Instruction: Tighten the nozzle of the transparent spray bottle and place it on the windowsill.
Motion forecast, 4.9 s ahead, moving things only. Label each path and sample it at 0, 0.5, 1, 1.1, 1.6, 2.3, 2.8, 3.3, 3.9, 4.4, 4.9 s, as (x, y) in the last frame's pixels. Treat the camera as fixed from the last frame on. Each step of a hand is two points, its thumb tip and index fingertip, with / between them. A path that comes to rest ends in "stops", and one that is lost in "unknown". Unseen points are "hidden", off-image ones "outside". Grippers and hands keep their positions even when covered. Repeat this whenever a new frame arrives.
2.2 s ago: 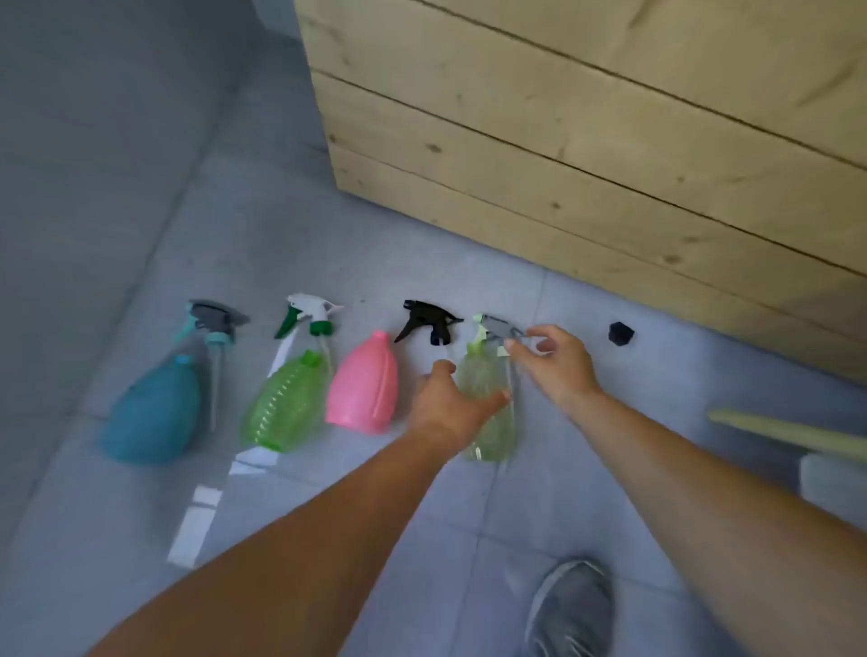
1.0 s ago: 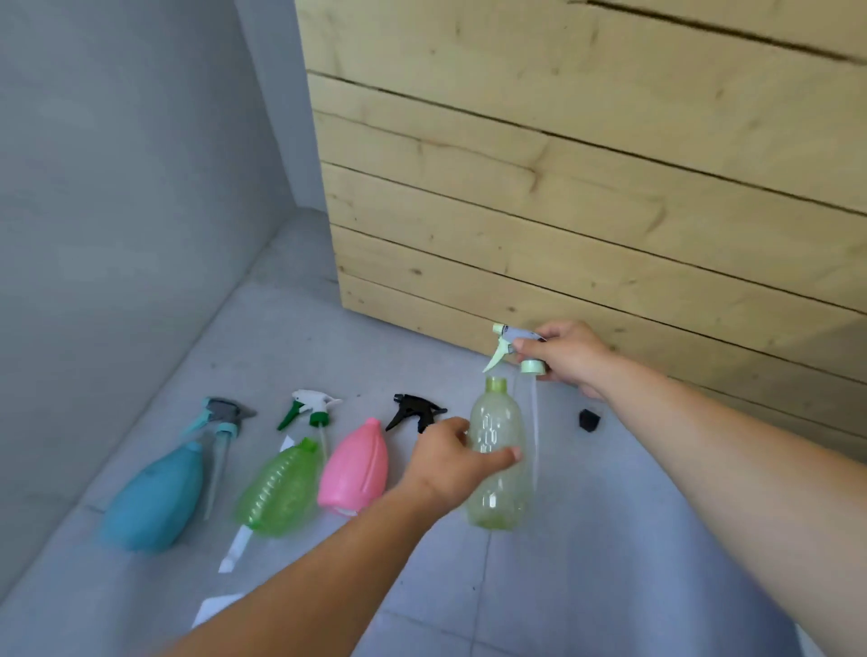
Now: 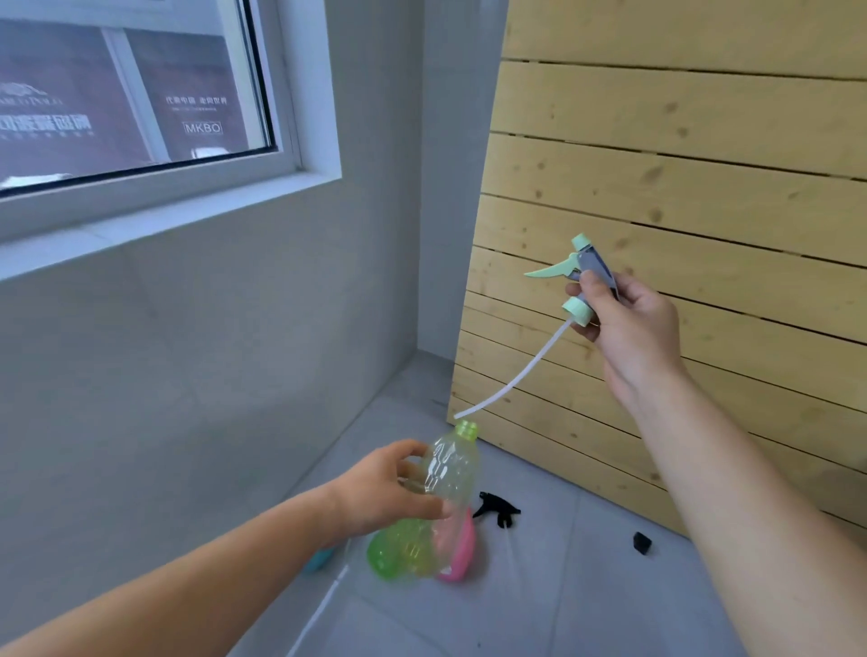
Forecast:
transparent yellowish bottle: (440, 499) (450, 500) (466, 487) (466, 486) (472, 491) (468, 484) (474, 482) (479, 480) (478, 475) (450, 399) (278, 183)
gray and pale green spray nozzle: (589, 267) (568, 292) (493, 349) (494, 349) (507, 360) (509, 357) (512, 360) (511, 347) (513, 363) (459, 279) (250, 43)
left hand: (446, 514)/(439, 462) (459, 520)/(452, 465) (475, 477)/(478, 450) (476, 475)/(480, 446) (483, 472)/(487, 446) (484, 474)/(484, 440) (496, 477)/(481, 430) (492, 462)/(500, 454) (505, 467)/(490, 452) (448, 385)/(458, 378) (268, 180)/(266, 182)
right hand: (591, 274)/(582, 269) (564, 302)/(560, 300) (488, 362)/(485, 358) (486, 372)/(483, 359) (486, 386)/(487, 376) (488, 384)/(486, 378) (491, 388)/(493, 377) (508, 377)/(495, 373) (501, 387)/(496, 385) (473, 357)/(472, 358) (258, 175)/(270, 148)

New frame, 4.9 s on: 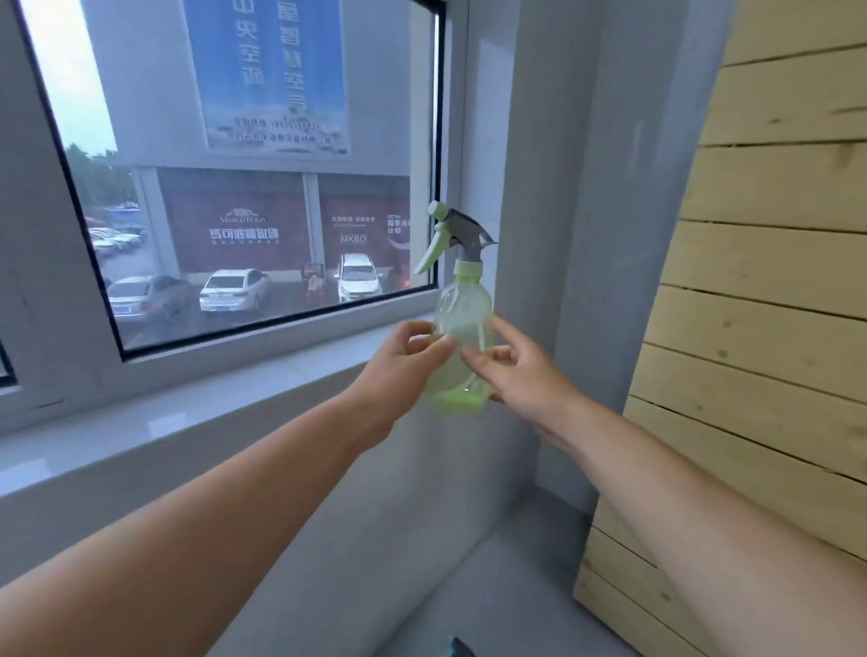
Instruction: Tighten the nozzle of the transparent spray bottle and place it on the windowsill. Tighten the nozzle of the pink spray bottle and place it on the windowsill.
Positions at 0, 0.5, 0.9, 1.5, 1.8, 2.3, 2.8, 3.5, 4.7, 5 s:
transparent yellowish bottle: (462, 345) (416, 288) stops
gray and pale green spray nozzle: (461, 229) (410, 202) (406, 205) (408, 213) stops
black spray nozzle: outside outside outside outside outside outside outside outside (678, 564) (681, 573)
left hand: (453, 341)/(446, 337) (411, 281)/(404, 274) (407, 281)/(399, 279) (423, 298)/(398, 300) (529, 443)/(507, 445) outside outside outside outside outside
right hand: (454, 345)/(460, 313) (416, 287)/(430, 273) (415, 291)/(430, 275) (459, 335)/(470, 327) (558, 471)/(560, 471) outside outside outside (697, 627)/(685, 604) (698, 652)/(675, 613)

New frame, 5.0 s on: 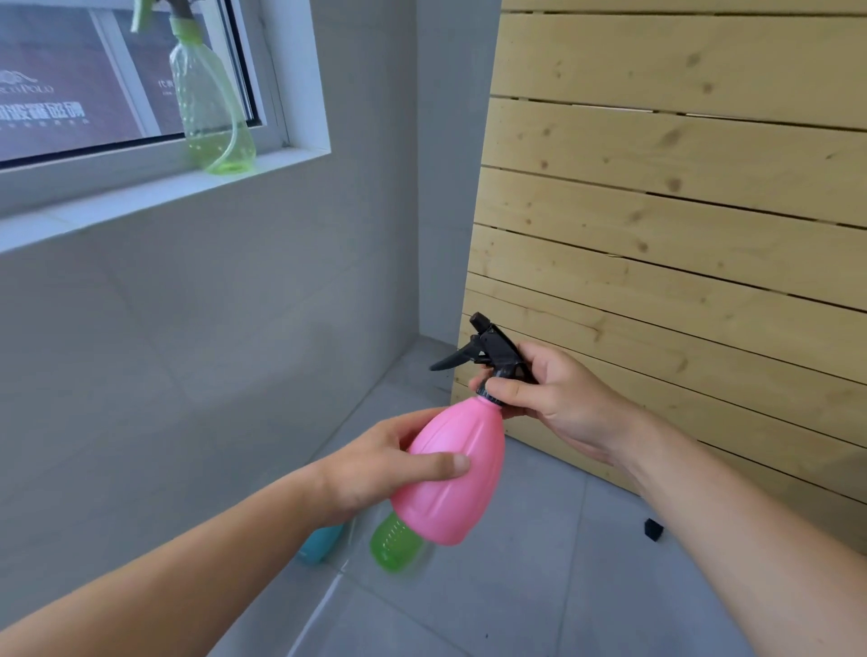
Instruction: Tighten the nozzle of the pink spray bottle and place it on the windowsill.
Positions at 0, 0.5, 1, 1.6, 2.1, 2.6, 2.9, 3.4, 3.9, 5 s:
pink bottle: (452, 471) (460, 476) (469, 476) (465, 472) (465, 467) (472, 461) (464, 463) (459, 466) (458, 460) (229, 193)
black spray nozzle: (493, 345) (486, 356) (484, 361) (478, 356) (478, 349) (486, 347) (481, 348) (477, 344) (480, 344) (214, 49)
left hand: (468, 464)/(475, 421) (498, 468)/(465, 439) (471, 467)/(480, 451) (484, 455)/(475, 456) (465, 449)/(466, 455) (462, 436)/(470, 448) (471, 432)/(476, 445) (469, 426)/(476, 435) (485, 426)/(469, 421) (218, 179)/(213, 164)
right hand: (486, 384)/(478, 368) (476, 392)/(480, 386) (477, 391)/(479, 384) (483, 373)/(474, 375) (483, 367)/(477, 370) (489, 361)/(487, 367) (485, 363)/(480, 366) (484, 359)/(473, 366) (484, 361)/(477, 369) (247, 167)/(235, 138)

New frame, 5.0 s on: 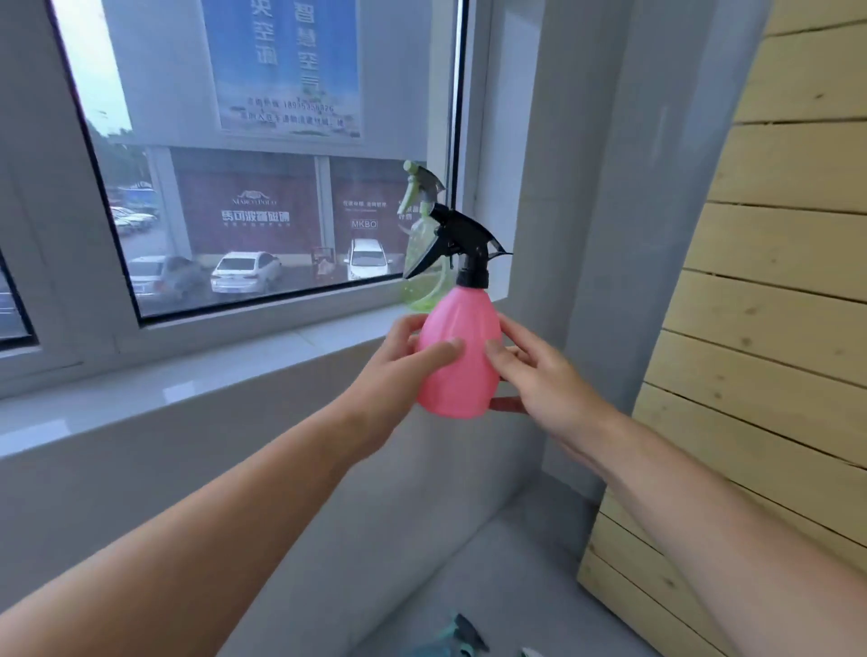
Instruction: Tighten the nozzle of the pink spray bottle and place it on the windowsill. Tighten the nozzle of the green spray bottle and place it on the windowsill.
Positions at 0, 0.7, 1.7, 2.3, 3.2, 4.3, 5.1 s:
pink bottle: (458, 354) (363, 287) (370, 283) stops
black spray nozzle: (462, 234) (360, 200) (360, 211) stops
white and green spray nozzle: hidden hidden hidden (533, 654) outside (678, 518) (779, 555)
left hand: (461, 348)/(447, 326) (363, 281)/(346, 273) (367, 274)/(325, 262) (485, 545)/(468, 542) outside outside/(567, 617) outside
right hand: (484, 339)/(474, 310) (379, 268)/(368, 254) (397, 275)/(409, 258) (534, 553)/(534, 556) outside (667, 525)/(671, 522) (739, 566)/(729, 550)

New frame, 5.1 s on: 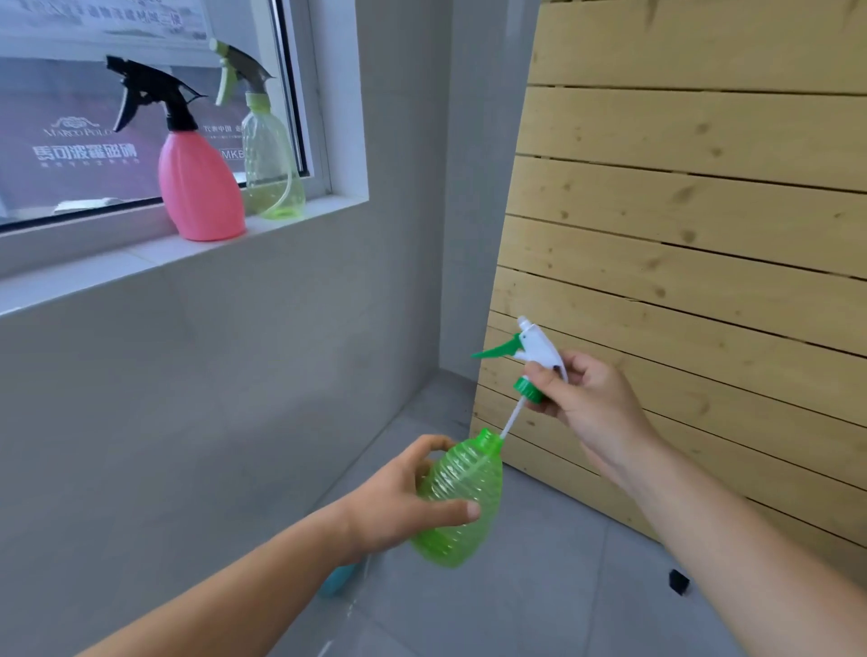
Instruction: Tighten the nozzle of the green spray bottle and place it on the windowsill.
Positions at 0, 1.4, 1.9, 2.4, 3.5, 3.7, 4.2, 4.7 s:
green ribbed bottle: (461, 499) (453, 495) (455, 497) (456, 493) (456, 476) (444, 447) (264, 285) (94, 201)
white and green spray nozzle: (536, 345) (487, 386) (490, 388) (488, 385) (472, 370) (446, 339) (218, 164) (17, 67)
left hand: (481, 513)/(465, 456) (469, 487)/(466, 447) (475, 492)/(466, 450) (475, 486)/(468, 452) (480, 471)/(459, 450) (457, 435)/(447, 422) (246, 284)/(257, 262) (76, 194)/(75, 190)
right hand: (528, 370)/(526, 363) (471, 418)/(470, 403) (463, 412)/(473, 408) (474, 423)/(477, 409) (470, 406)/(466, 398) (463, 387)/(462, 369) (265, 280)/(281, 227) (92, 181)/(113, 155)

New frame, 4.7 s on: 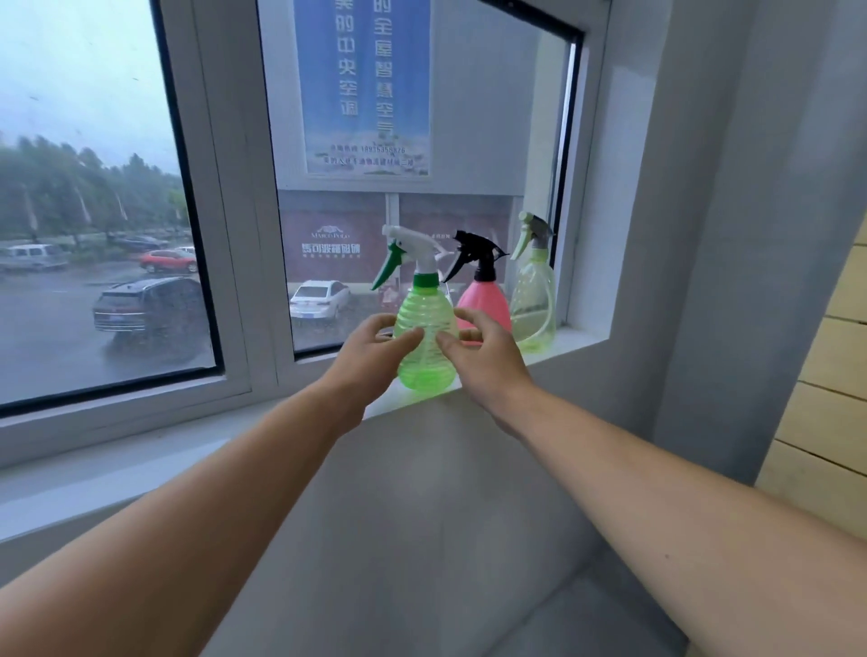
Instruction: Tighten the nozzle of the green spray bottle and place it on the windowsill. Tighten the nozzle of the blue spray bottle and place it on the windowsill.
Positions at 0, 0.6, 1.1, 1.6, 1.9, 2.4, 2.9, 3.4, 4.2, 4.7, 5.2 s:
gray and blue spray nozzle: outside outside outside outside outside outside outside outside (722, 591) outside (866, 636)
left hand: (422, 337)/(414, 329) (425, 335)/(409, 334) (430, 339)/(403, 334) (455, 373)/(436, 377) (526, 541)/(510, 543) outside outside outside outside/(593, 641) outside outside
right hand: (438, 330)/(449, 307) (439, 333)/(451, 313) (440, 341)/(458, 311) (511, 401)/(514, 395) (584, 544)/(584, 544) outside outside outside (721, 608)/(716, 606) outside outside/(831, 633)

